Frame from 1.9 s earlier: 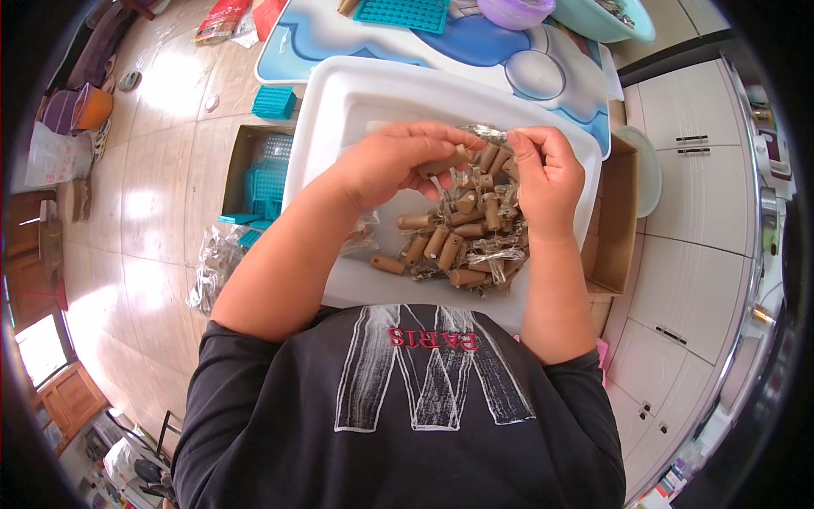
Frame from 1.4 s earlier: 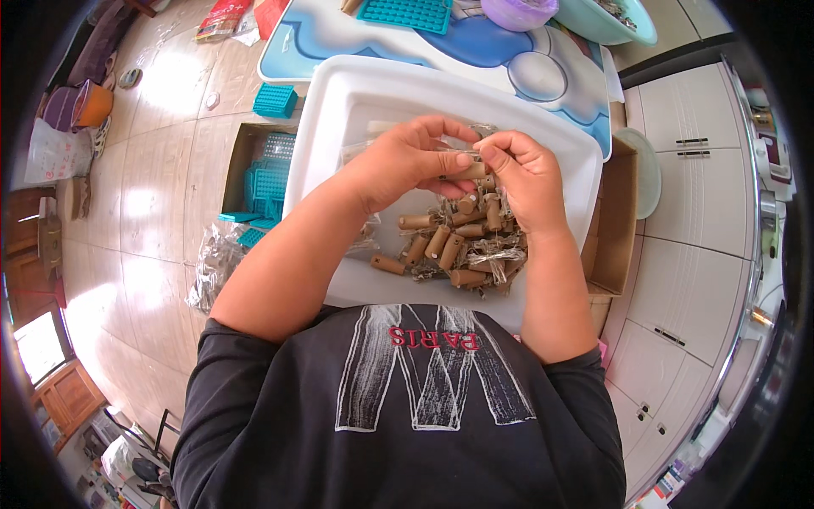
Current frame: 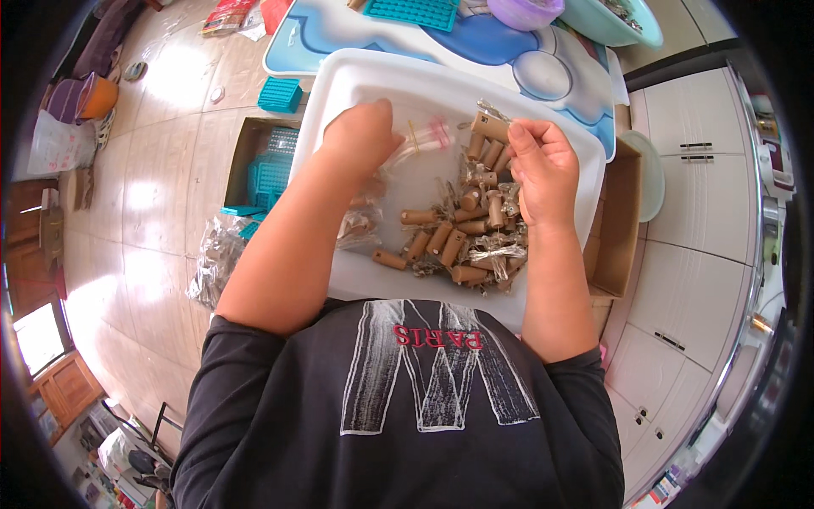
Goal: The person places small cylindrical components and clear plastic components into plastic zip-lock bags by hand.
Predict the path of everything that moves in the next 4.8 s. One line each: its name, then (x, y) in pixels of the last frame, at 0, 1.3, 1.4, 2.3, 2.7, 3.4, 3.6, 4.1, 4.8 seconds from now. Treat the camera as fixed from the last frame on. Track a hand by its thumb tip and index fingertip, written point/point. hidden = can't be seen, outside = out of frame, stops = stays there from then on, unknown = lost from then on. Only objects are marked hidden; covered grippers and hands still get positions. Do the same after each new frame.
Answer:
brown cylinder with metal fitting: (491, 127) (478, 151) (476, 154) (470, 140) (446, 161) (468, 150) stops
small clear plastic bag: (413, 137) (437, 134) (438, 135) (451, 137) (449, 151) (471, 139) stops
left hand: (393, 143)/(381, 122) (421, 144)/(408, 147) (422, 147)/(410, 150) (465, 152)/(460, 137) (465, 138)/(465, 135) (465, 128)/(469, 136) (462, 132)/(469, 145) (467, 132)/(470, 144) (456, 127)/(453, 129)
right hand: (514, 125)/(516, 125) (495, 152)/(499, 135) (493, 153)/(497, 137) (484, 140)/(485, 126) (467, 150)/(467, 130) (484, 143)/(482, 127) (489, 142)/(485, 129) (494, 139)/(489, 127) (483, 143)/(496, 112)

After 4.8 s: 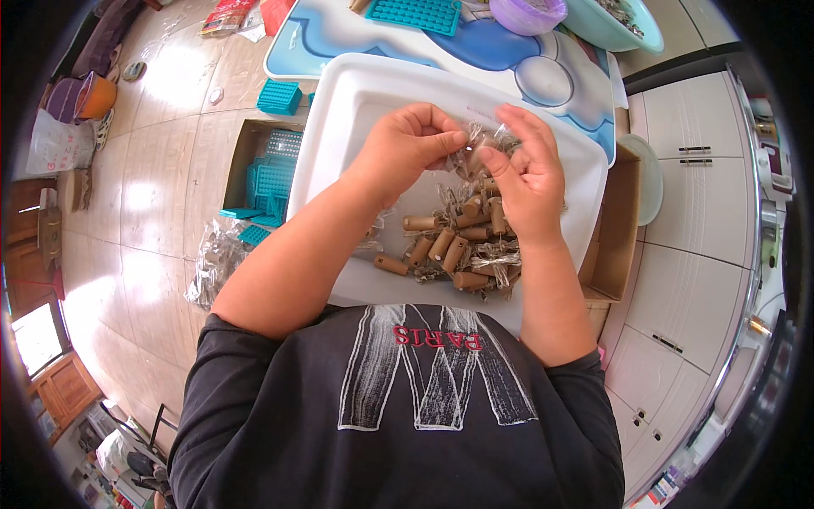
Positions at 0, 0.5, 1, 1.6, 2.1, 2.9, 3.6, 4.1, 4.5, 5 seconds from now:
brown cylinder with metal fitting: (474, 158) (469, 160) (477, 170) (490, 179) (477, 163) (471, 148) (473, 163) (473, 162) (474, 163) (457, 156)
small clear plastic bag: (477, 150) (467, 155) (473, 164) (489, 171) (475, 158) (468, 143) (470, 158) (469, 157) (470, 158) (454, 152)
left hand: (460, 134)/(456, 135) (460, 133)/(464, 135) (464, 140)/(470, 139) (472, 155)/(479, 152) (461, 134)/(467, 130) (449, 121)/(458, 119) (460, 133)/(465, 129) (458, 130)/(464, 126) (454, 129)/(461, 129) (446, 131)/(444, 113)
right hand: (487, 150)/(500, 119) (488, 146)/(490, 134) (503, 140)/(507, 127) (557, 127)/(550, 127) (504, 144)/(502, 139) (522, 140)/(518, 140) (499, 148)/(492, 143) (498, 146)/(493, 143) (500, 142)/(497, 141) (483, 140)/(474, 141)

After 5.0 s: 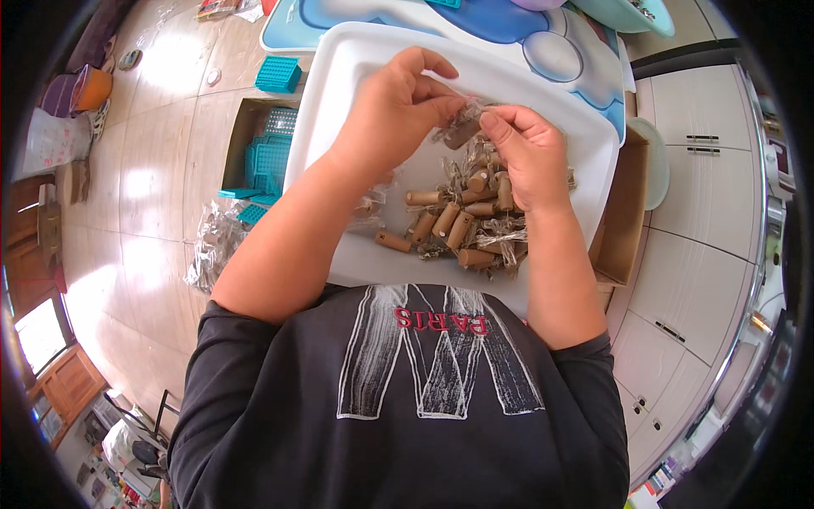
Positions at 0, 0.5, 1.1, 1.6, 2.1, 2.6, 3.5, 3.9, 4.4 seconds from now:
brown cylinder with metal fitting: (462, 130) (419, 130) (370, 134) (370, 134) (370, 134) (370, 134) (370, 134) (370, 134) hidden
small clear plastic bag: (459, 126) (416, 129) (366, 134) (366, 134) (366, 134) (366, 134) (366, 134) (366, 134) hidden
brown cylinder with metal fitting: hidden hidden hidden (438, 120) (456, 137) (474, 155) (480, 130) (501, 139) (470, 115)
brown cylinder with metal fitting: (422, 199) (422, 199) (437, 180) (450, 164) (450, 161) (450, 154) hidden hidden (450, 158)
left hand: (451, 103)/(448, 85) (445, 169)/(433, 156) (436, 206)/(422, 186) (447, 125)/(442, 122) (450, 130)/(454, 126) (471, 127)/(473, 98) (491, 127)/(486, 87) (490, 140)/(493, 121) (479, 121)/(477, 97)
right hand: (490, 112)/(480, 114) (532, 96)/(520, 96) (527, 100)/(516, 101) (506, 111)/(496, 114) (469, 146)/(468, 132) (500, 125)/(491, 124) (518, 118)/(516, 113) (535, 118)/(540, 113) (491, 133)/(496, 117)

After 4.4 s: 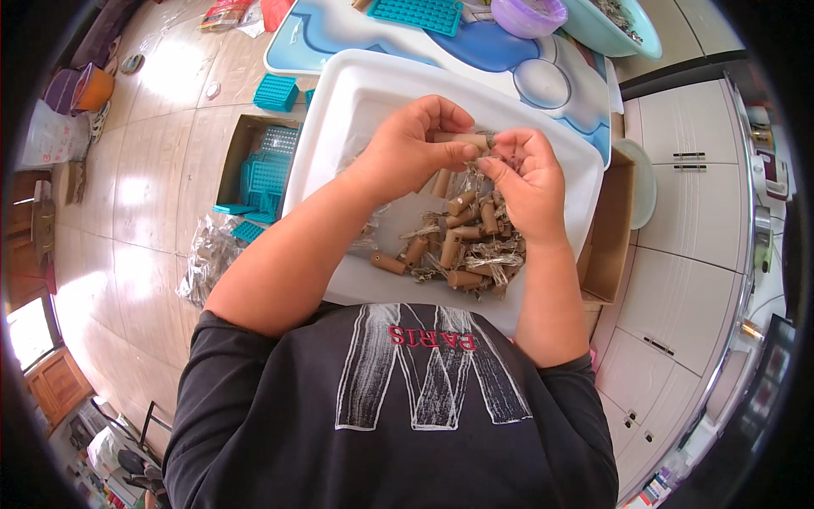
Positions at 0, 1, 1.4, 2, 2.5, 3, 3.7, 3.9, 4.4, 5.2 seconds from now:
brown cylinder with metal fitting: (463, 141) (494, 130) (504, 126) (506, 127) (480, 150) (469, 150) (451, 155) (444, 154) (447, 169) (452, 166)
small clear plastic bag: hidden (420, 134) (440, 134) (449, 138) (444, 144) (453, 162) (461, 153) (462, 157) (461, 167) (468, 162)
left hand: (471, 147)/(469, 124) (384, 117)/(389, 108) (428, 124)/(430, 119) (441, 137)/(433, 134) (448, 155)/(443, 146) (464, 160)/(460, 159) (452, 121)/(459, 126) (457, 122)/(462, 128) (464, 136)/(467, 136) (463, 131)/(468, 132)
right hand: (482, 159)/(487, 143) (511, 142)/(511, 124) (517, 140)/(518, 122) (515, 142)/(522, 124) (496, 159)/(498, 140) (477, 160)/(477, 142) (485, 151)/(482, 134) (487, 152)/(481, 139) (494, 145)/(497, 133) (567, 124)/(556, 125)

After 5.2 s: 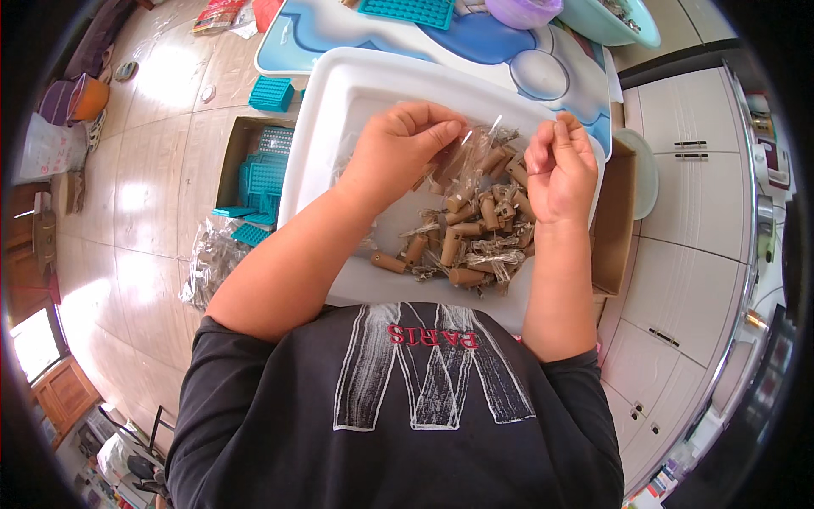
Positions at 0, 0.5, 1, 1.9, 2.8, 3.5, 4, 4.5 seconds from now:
brown cylinder with metal fitting: (421, 177) (421, 177) (421, 177) (421, 177) (438, 115) (490, 147) (463, 112) (447, 114)
brown cylinder with metal fitting: (440, 180) (440, 180) (440, 180) (440, 180) (457, 157) (445, 168) (435, 177) (435, 177)
left hand: (459, 127)/(465, 128) (454, 125)/(460, 126) (446, 127)/(454, 131) (417, 188)/(401, 172) (426, 127)/(420, 111) (470, 149)/(471, 133) (429, 94)/(445, 115) (424, 101)/(438, 106)
right hand: (566, 117)/(555, 117) (496, 138)/(494, 135) (503, 129)/(494, 136) (514, 124)/(508, 127) (502, 142)/(514, 149) (488, 152)/(487, 143) (541, 124)/(523, 110) (510, 131)/(500, 138)

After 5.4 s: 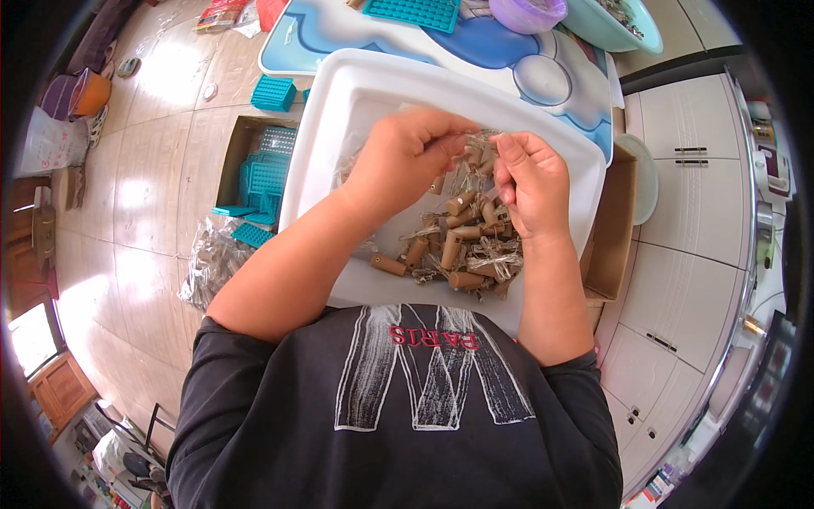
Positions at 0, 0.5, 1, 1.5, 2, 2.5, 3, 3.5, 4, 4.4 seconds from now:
brown cylinder with metal fitting: hidden hidden (465, 163) (494, 165) (474, 144) (470, 135) (473, 146) (482, 138) (513, 122) (517, 124)
left hand: (463, 144)/(472, 135) (470, 129)/(477, 134) (464, 122)/(465, 122) (488, 180)/(492, 159) (476, 153)/(476, 144) (458, 121)/(465, 126) (466, 128)/(475, 136) (463, 124)/(472, 123) (413, 124)/(394, 111) (378, 121)/(381, 115)
right hand: (503, 136)/(499, 150) (503, 137)/(499, 149) (504, 137)/(496, 146) (546, 135)/(524, 135) (554, 134)/(540, 137) (486, 159)/(490, 156) (486, 158)/(487, 139) (493, 146)/(494, 134) (539, 138)/(526, 121) (545, 143)/(528, 126)

